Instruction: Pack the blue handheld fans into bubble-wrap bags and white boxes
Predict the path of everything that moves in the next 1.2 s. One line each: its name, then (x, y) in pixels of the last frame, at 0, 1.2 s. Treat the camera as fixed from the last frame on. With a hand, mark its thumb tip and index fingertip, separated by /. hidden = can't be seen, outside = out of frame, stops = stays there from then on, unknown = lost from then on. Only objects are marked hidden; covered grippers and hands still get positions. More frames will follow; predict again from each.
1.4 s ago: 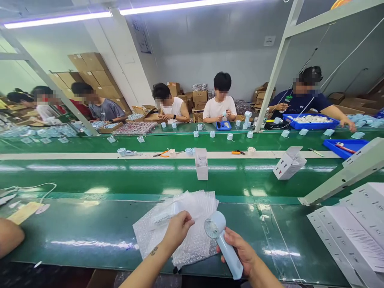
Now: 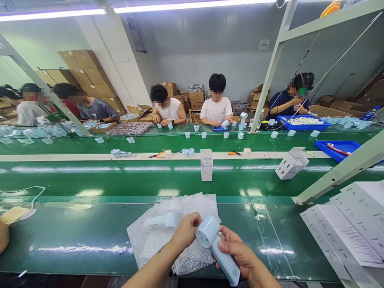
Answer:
blue handheld fan: (217, 248) (222, 261)
bubble-wrap bag: (196, 244) (207, 249)
right hand: (221, 243)/(214, 229) (222, 243)/(222, 243)

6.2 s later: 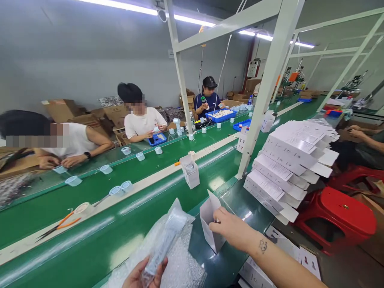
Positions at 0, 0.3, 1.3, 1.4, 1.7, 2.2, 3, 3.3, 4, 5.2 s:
blue handheld fan: hidden (181, 226) hidden hidden hidden hidden (181, 241) (171, 209) (128, 209) hidden
bubble-wrap bag: hidden (180, 227) hidden hidden hidden hidden (181, 241) (171, 209) (128, 209) hidden
white product box: (213, 222) (197, 235) (188, 241) (189, 242) (185, 231) (181, 238) (178, 241) (166, 211) (127, 219) (127, 219)
right hand: (224, 226)/(215, 231) (201, 248)/(202, 242) (199, 260)/(194, 235) (198, 262)/(190, 239) (188, 257)/(186, 227) (188, 269)/(184, 243) (190, 272)/(189, 221) (176, 222)/(171, 201) (158, 225)/(162, 219) (172, 266)/(177, 259)

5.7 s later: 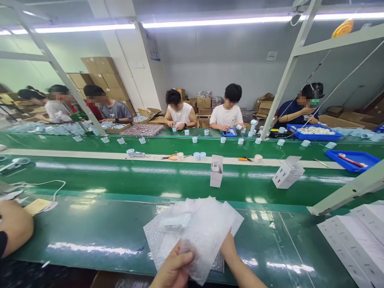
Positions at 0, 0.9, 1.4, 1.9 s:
bubble-wrap bag: (205, 238) (207, 237) (190, 240) (186, 243)
left hand: (193, 255)/(197, 242) (174, 230)/(182, 215) (170, 230)/(178, 215) (151, 256)/(155, 245)

